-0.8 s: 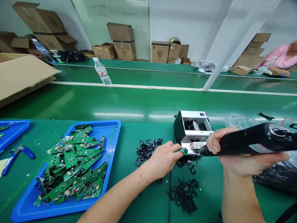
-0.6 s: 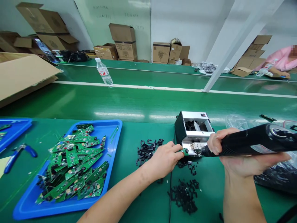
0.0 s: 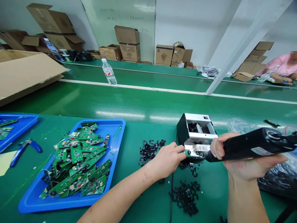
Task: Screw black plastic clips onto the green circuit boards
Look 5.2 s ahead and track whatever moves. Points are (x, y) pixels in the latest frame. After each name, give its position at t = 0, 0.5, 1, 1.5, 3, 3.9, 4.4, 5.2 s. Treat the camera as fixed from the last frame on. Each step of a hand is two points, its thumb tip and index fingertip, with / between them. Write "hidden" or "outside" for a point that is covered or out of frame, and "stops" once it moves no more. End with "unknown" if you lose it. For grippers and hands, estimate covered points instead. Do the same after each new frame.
black electric screwdriver: (248, 145) (246, 129) (235, 126) (229, 130) (259, 150) (239, 141) (256, 143) (214, 164)
green circuit board: (186, 152) (186, 153) (186, 153) (187, 153) (186, 153) (187, 153) (186, 152) (177, 148)
left hand: (181, 158)/(182, 160) (182, 158)/(183, 160) (181, 158)/(183, 160) (182, 158)/(183, 160) (181, 160)/(182, 160) (181, 159)/(182, 160) (183, 158)/(184, 158) (185, 151)/(179, 154)
right hand: outside/(220, 142) outside/(223, 128) (291, 133)/(212, 129) (281, 141)/(205, 131) outside/(229, 144) (290, 157)/(209, 142) outside/(235, 130) (210, 149)/(211, 148)

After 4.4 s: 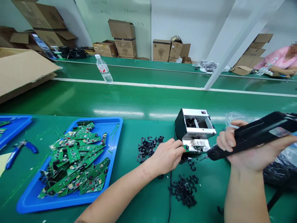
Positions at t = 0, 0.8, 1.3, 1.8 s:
black electric screwdriver: (252, 135) (211, 157) (213, 154) (213, 154)
green circuit board: (184, 147) (175, 144) (176, 144) (178, 150)
left hand: (181, 154)/(182, 154) (183, 146)/(177, 150) (181, 147)/(178, 143) (181, 151)/(181, 152)
right hand: outside/(231, 123) (207, 144)/(209, 142) (190, 175)/(185, 174) (187, 172)/(185, 175)

